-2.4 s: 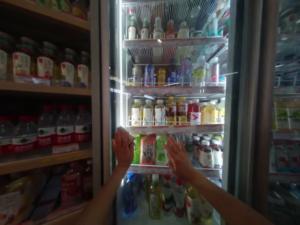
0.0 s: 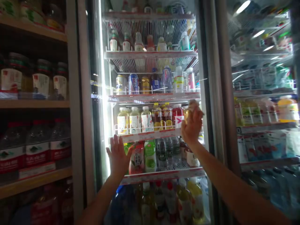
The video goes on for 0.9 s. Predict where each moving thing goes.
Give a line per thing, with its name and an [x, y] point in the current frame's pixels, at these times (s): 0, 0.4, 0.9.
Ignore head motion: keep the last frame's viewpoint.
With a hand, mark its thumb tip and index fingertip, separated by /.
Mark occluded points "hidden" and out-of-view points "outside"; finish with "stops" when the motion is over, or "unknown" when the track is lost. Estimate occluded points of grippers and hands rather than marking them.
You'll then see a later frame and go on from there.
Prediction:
small pale wiping cloth: [193, 108] [170, 101] [121, 126]
left hand: [132, 148]/[120, 136] [131, 148]/[120, 137] [115, 159]/[110, 146]
right hand: [176, 127]/[180, 114] [165, 124]/[166, 111] [134, 129]/[123, 117]

